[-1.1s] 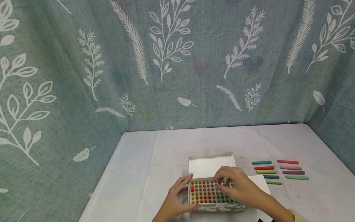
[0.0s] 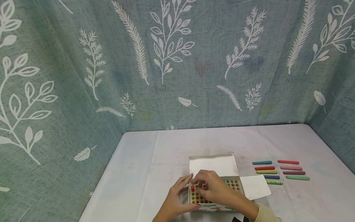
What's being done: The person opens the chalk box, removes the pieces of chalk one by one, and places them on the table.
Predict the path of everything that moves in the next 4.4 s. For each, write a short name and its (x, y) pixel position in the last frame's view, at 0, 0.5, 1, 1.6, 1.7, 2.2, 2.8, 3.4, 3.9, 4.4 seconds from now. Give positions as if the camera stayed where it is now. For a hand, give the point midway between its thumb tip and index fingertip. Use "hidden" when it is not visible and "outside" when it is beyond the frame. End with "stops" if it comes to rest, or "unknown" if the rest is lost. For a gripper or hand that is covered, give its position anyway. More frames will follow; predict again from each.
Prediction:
red chalk stick: (192, 188) (192, 188) (192, 187) (192, 187) (192, 186) (193, 184) (194, 183) (202, 178) (209, 177) (216, 175)
right hand: (187, 187) (185, 189) (184, 189) (184, 188) (184, 187) (182, 184) (185, 178) (194, 173) (204, 171) (212, 168)

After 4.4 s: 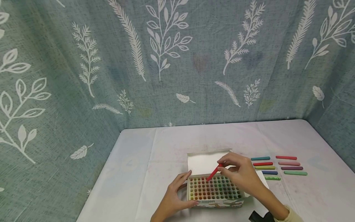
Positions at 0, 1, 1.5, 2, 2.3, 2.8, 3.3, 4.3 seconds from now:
red chalk stick: (214, 173) (238, 170) (257, 166) (278, 167) (288, 170) (295, 174) (298, 177) (298, 180)
right hand: (210, 166) (238, 162) (257, 159) (280, 160) (289, 164) (296, 169) (300, 172) (302, 174)

